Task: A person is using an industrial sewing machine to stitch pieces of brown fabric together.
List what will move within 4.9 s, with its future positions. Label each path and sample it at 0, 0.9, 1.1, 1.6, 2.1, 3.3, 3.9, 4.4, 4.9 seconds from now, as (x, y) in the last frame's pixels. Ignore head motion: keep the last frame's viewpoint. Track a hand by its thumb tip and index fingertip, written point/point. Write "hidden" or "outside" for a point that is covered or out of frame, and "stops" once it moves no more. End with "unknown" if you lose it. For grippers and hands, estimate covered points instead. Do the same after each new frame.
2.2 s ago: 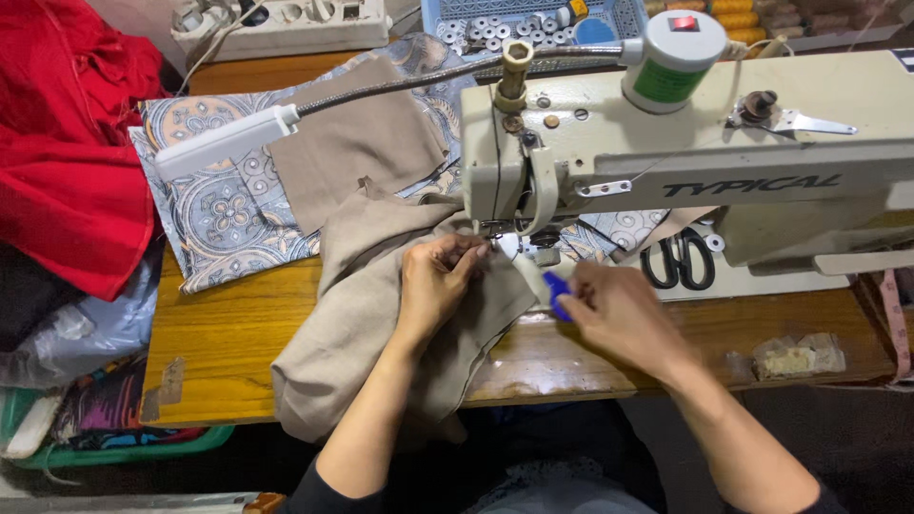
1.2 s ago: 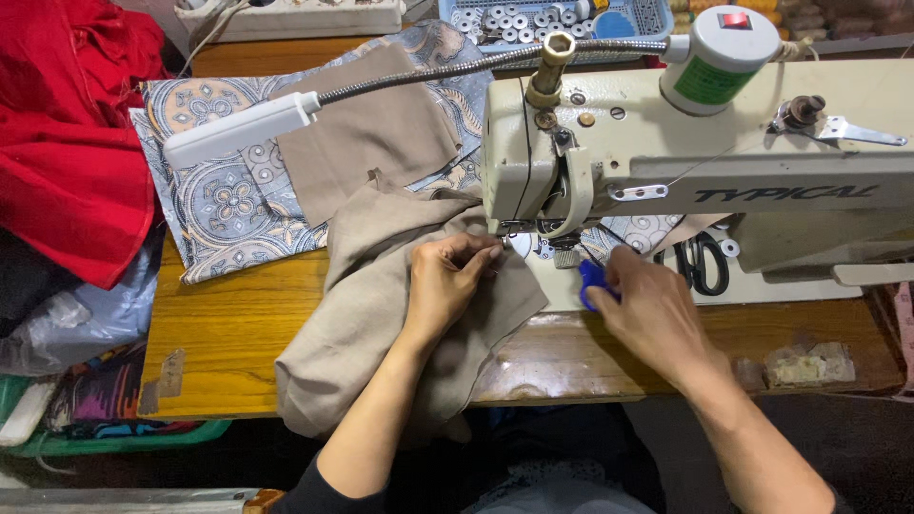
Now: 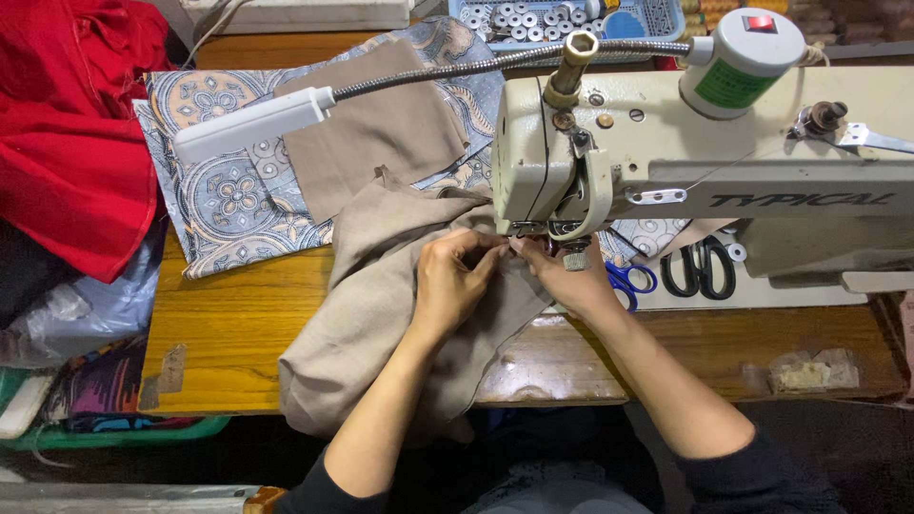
right hand: (517, 238)/(520, 252) (527, 239)/(530, 262) (529, 237)/(528, 262) (527, 238)/(528, 261) (525, 240)/(527, 263) (528, 239)/(530, 259) (529, 239)/(531, 259) (522, 244)/(524, 256) (544, 252)/(527, 251)

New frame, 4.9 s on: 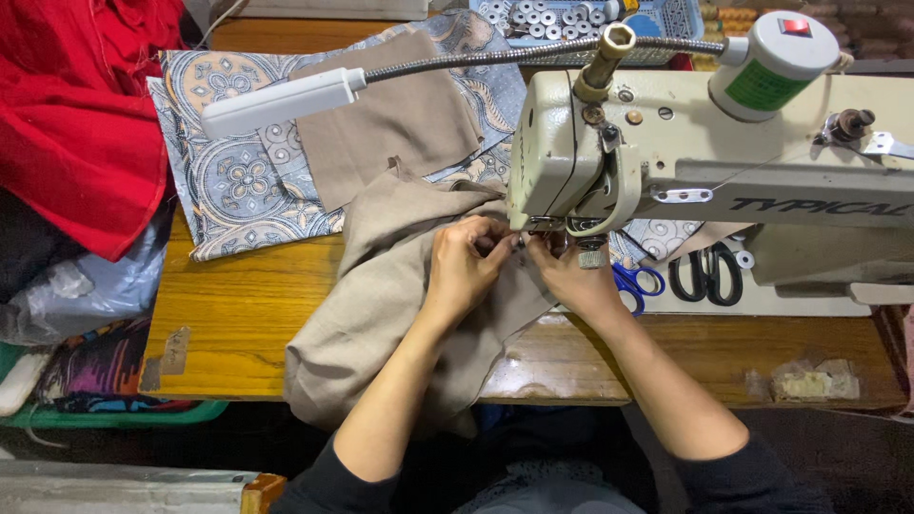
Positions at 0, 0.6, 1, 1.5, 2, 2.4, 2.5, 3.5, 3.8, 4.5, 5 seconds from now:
right hand: (553, 248)/(536, 247) (515, 253)/(533, 264) (515, 240)/(527, 251) (520, 240)/(530, 252) (528, 235)/(537, 251) (535, 238)/(536, 245) (535, 238)/(537, 247) (527, 237)/(538, 246) (528, 234)/(536, 240) (582, 223)/(568, 221) (553, 245)/(560, 262)

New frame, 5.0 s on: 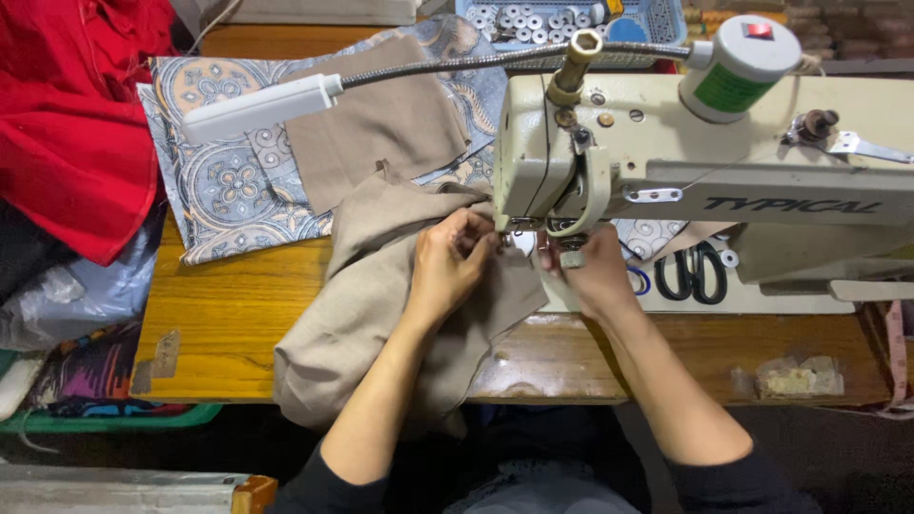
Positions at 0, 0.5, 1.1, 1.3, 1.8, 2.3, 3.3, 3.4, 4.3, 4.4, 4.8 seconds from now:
left hand: (492, 239)/(492, 233) (505, 262)/(500, 266) (478, 225)/(476, 226) (484, 223)/(486, 222) (496, 271)/(496, 233) (497, 286)/(499, 245) (498, 288)/(497, 236) (499, 287)/(497, 236) (494, 288)/(500, 245) (495, 294)/(501, 246) (494, 300)/(501, 257)
right hand: (539, 244)/(545, 261) (525, 240)/(537, 241) (518, 256)/(514, 249) (519, 276)/(508, 261) (507, 288)/(501, 279) (507, 290)/(498, 276) (503, 290)/(500, 280) (503, 290)/(498, 281) (502, 295)/(502, 286) stops

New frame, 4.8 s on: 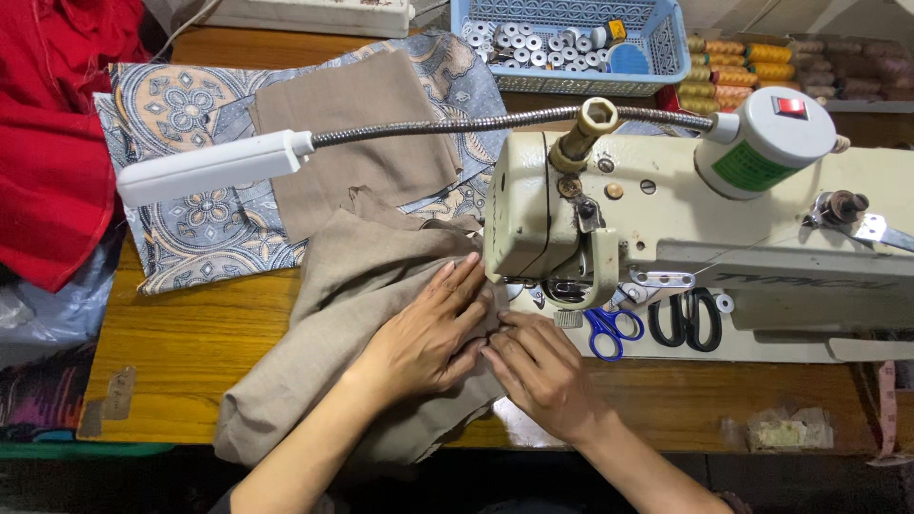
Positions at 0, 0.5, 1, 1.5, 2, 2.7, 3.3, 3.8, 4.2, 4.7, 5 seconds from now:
left hand: (480, 348)/(489, 301) (481, 344)/(485, 305) (479, 340)/(490, 295) (481, 338)/(486, 298) (481, 338)/(486, 297) (480, 332)/(485, 290) (472, 329)/(483, 286) (471, 331)/(485, 280) (470, 331)/(486, 281) (465, 315)/(477, 300) (488, 386)/(489, 374)
right hand: (484, 348)/(491, 339) (482, 355)/(485, 342) (484, 348)/(488, 341) (484, 350)/(488, 341) (483, 349)/(487, 342) (483, 346)/(485, 335) (481, 348)/(483, 333) (476, 351)/(481, 338) (476, 362)/(482, 345) (515, 346)/(501, 341) (523, 352)/(508, 341)

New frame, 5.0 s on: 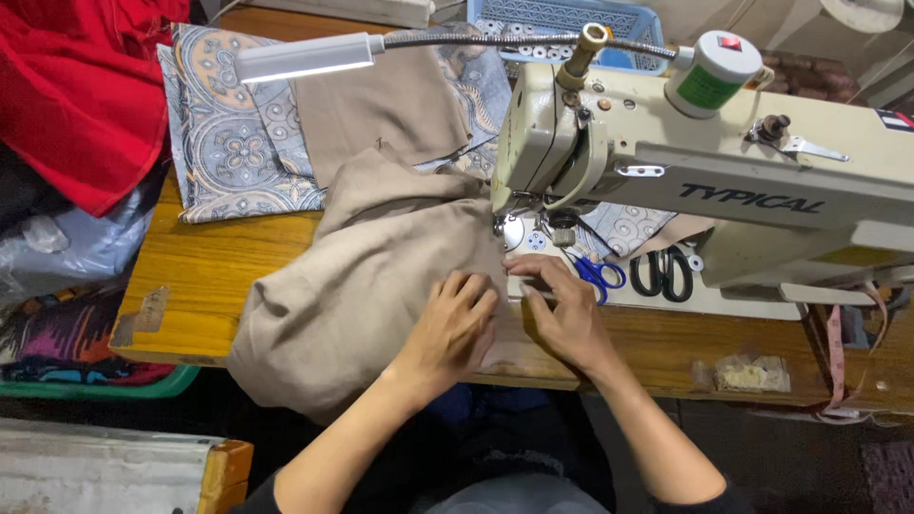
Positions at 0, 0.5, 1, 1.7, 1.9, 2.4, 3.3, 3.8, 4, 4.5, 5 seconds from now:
large brown fabric garment: (377, 283) (376, 277) (374, 276) (373, 275) (373, 274) (372, 271) (367, 268) (365, 267) stops
left hand: (488, 326)/(489, 310) (483, 327)/(501, 296) (480, 321)/(499, 293) (471, 316)/(490, 291) (471, 313)/(488, 291) (470, 307)/(489, 283) (477, 292)/(490, 271) (478, 286)/(487, 262) (479, 284)/(489, 257) (474, 275)/(486, 247) (476, 270)/(489, 236)
right hand: (521, 285)/(509, 273) (503, 330)/(495, 323) (505, 324)/(493, 313) (507, 307)/(489, 303) (507, 304)/(488, 297) (515, 295)/(496, 285) (508, 292)/(497, 270) (504, 288)/(498, 259) stops

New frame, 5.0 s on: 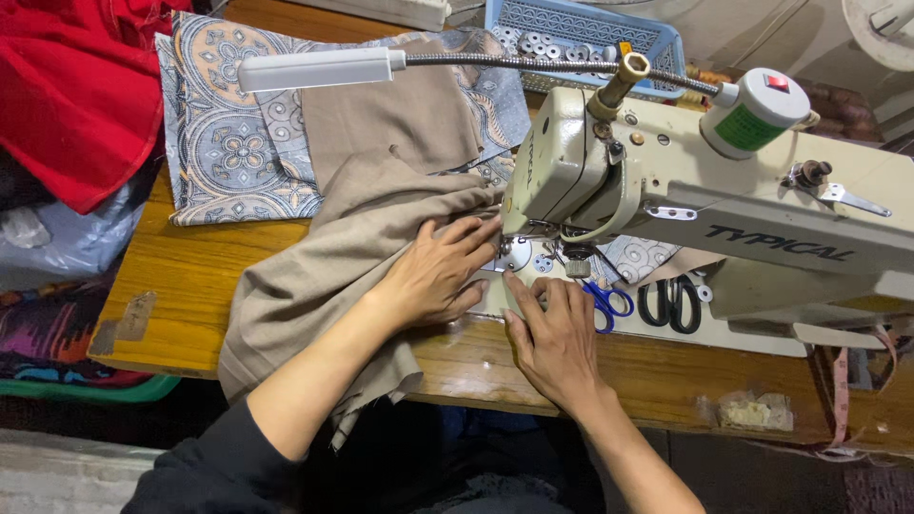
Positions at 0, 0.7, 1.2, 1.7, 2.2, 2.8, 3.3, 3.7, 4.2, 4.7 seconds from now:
large brown fabric garment: (360, 276) (360, 273) (371, 287) (388, 288) (422, 294) (427, 297) (409, 302) stops
left hand: (481, 289)/(496, 253) (481, 270)/(490, 229) (471, 266)/(475, 249) (494, 243)/(486, 236) (488, 319)/(505, 287) (496, 319)/(480, 302) (475, 310)/(478, 259) (488, 282)/(473, 284) (500, 275)/(492, 275) (502, 269)/(494, 268)
right hand: (507, 311)/(507, 276) (508, 312)/(507, 281) (512, 360)/(514, 362) (466, 329)/(478, 339) (510, 282)/(496, 284) (544, 300)/(533, 312) (471, 372)/(480, 376) (510, 297)/(522, 301) (507, 299)/(525, 290) (501, 314)/(524, 286)

